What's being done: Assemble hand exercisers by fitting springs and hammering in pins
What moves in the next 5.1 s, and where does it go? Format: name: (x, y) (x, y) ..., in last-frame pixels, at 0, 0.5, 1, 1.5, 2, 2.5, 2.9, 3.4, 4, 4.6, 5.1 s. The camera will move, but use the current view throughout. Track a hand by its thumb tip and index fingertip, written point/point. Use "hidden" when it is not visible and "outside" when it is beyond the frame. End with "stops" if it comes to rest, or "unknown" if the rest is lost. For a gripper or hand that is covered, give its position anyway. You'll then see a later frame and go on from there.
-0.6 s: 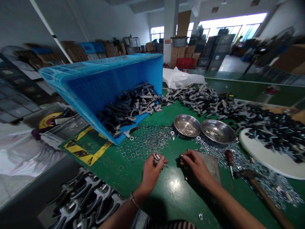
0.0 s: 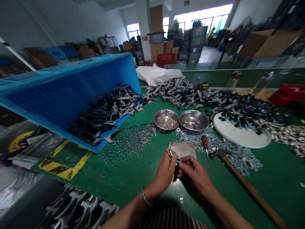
grey and black exerciser handle: (175, 161) (183, 157) (196, 161) (188, 154) (185, 161) (178, 167) (178, 166) (185, 169) (180, 173) (179, 162) (178, 154)
metal coil spring: (169, 153) (176, 150) (189, 152) (180, 145) (178, 151) (175, 155) (176, 157) (181, 163) (176, 167) (188, 153) (186, 152)
black-knobbed adjustment screw: hidden hidden hidden (201, 157) (193, 164) (185, 169) (184, 170) (188, 173) (185, 176) (184, 168) (184, 161)
wooden-handled claw hammer: (241, 179) (241, 179) (241, 179) (241, 179) (241, 179) (241, 179) (241, 179) (241, 179) (241, 179) (241, 179) (235, 172)
left hand: (176, 154)/(177, 156) (186, 151)/(185, 155) (201, 152)/(200, 159) (189, 145)/(192, 150) (185, 155)/(185, 156) (180, 160)/(180, 161) (181, 163)/(181, 165) (186, 165)/(187, 165) (181, 166)/(184, 167) (189, 160)/(189, 159) (200, 125)/(199, 122)
right hand: (182, 164)/(181, 164) (209, 171)/(203, 157) (265, 121)/(269, 119) (210, 159)/(208, 154) (194, 167)/(192, 169) (187, 167)/(184, 185) (183, 173)/(182, 181) (191, 166)/(187, 188) (190, 173)/(189, 184) (194, 177)/(190, 186) (243, 184)/(235, 180)

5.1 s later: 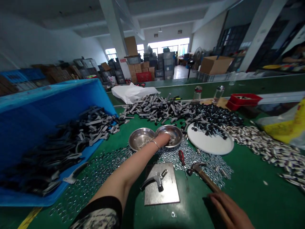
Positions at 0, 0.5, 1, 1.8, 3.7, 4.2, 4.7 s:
grey and black exerciser handle: (156, 179) (156, 179) (158, 179) (160, 181) hidden hidden outside
metal coil spring: (164, 173) (164, 173) (165, 172) (164, 172) hidden hidden (190, 212)
wooden-handled claw hammer: (211, 185) (209, 181) (198, 197) (199, 195) (202, 170) stops
left hand: (173, 140)/(172, 136) (169, 138)/(170, 137) (156, 171)/(155, 177) (163, 175)/(158, 172) (154, 115)/(152, 113) (136, 114)/(135, 116) unknown
right hand: (216, 202)/(211, 196) (212, 193)/(211, 189) (192, 204)/(193, 206) (194, 201)/(193, 203) unknown

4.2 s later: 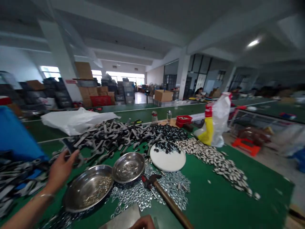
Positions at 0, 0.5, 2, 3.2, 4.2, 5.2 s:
metal coil spring: hidden outside outside (130, 225) (130, 221) (131, 222)
wooden-handled claw hammer: (167, 198) (167, 198) (167, 198) (167, 198) (167, 198) (155, 206)
hooked grey and black exerciser handle: (71, 150) hidden outside outside outside (121, 221)

